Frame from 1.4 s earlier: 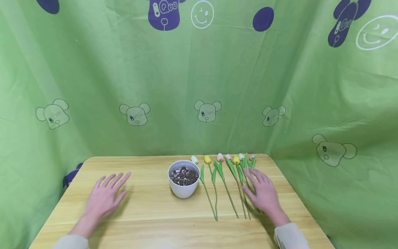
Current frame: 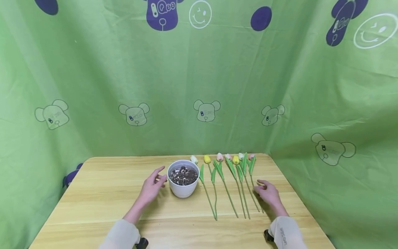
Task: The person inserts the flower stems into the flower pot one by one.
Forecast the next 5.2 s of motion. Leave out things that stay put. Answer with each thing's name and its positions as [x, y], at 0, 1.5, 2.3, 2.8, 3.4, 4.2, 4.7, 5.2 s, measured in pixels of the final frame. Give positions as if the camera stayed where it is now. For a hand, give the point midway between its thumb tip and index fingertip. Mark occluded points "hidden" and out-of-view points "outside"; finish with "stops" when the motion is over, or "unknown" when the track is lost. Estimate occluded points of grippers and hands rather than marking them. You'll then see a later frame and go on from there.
pink artificial tulip: [251, 175] [250, 176] [249, 174] [250, 170] [246, 161] [237, 148] [229, 140] [212, 133]
right hand: [265, 183] [262, 186] [261, 182] [261, 179] [258, 174] [245, 164] [234, 157] [217, 151]

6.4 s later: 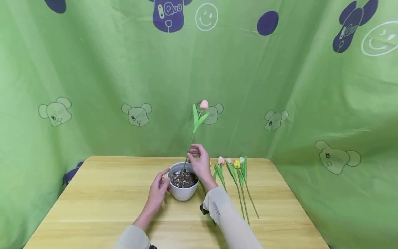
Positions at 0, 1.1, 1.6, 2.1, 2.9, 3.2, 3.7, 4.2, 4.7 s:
pink artificial tulip: [194, 132] [191, 134] [189, 135] [187, 136] [184, 139] stops
right hand: [199, 149] [196, 151] [195, 152] [194, 153] [192, 155] [192, 156] stops

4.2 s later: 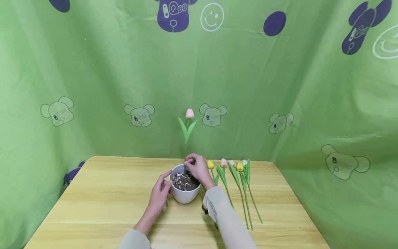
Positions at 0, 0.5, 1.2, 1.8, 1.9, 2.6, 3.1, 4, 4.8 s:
right hand: [195, 161] [195, 161] [195, 158] [195, 154] [196, 153] [196, 153] [206, 155] [257, 172] [265, 190]

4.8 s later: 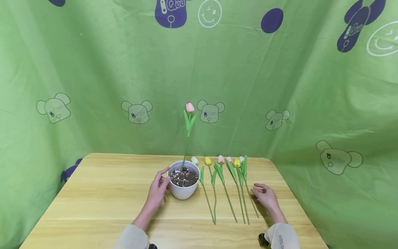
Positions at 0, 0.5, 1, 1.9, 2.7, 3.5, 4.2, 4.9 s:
white artificial tulip: [245, 180] [245, 179] [245, 179] [250, 174] [247, 163] [235, 151] [221, 141] [214, 132]
right hand: [262, 186] [256, 191] [257, 191] [260, 186] [253, 176] [241, 166] [227, 155] [218, 146]

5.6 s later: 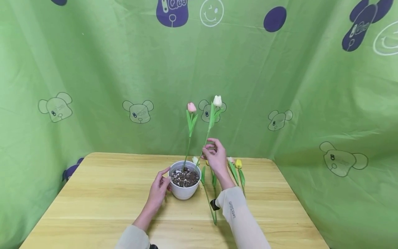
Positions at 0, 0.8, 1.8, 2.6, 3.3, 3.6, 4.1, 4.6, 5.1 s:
white artificial tulip: [210, 129] [204, 129] [201, 133] [201, 134] [187, 134] [181, 134] [174, 136] stops
right hand: [214, 144] [210, 145] [208, 149] [207, 150] [192, 151] [188, 152] [184, 154] [183, 157] [184, 158]

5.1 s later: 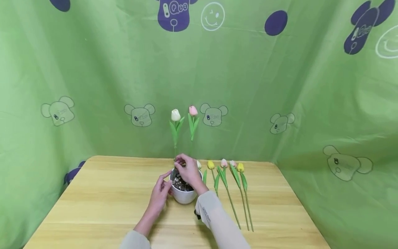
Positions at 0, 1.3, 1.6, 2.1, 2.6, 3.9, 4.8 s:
right hand: [185, 161] [185, 162] [186, 161] [187, 160] [189, 159] [230, 173] [259, 195]

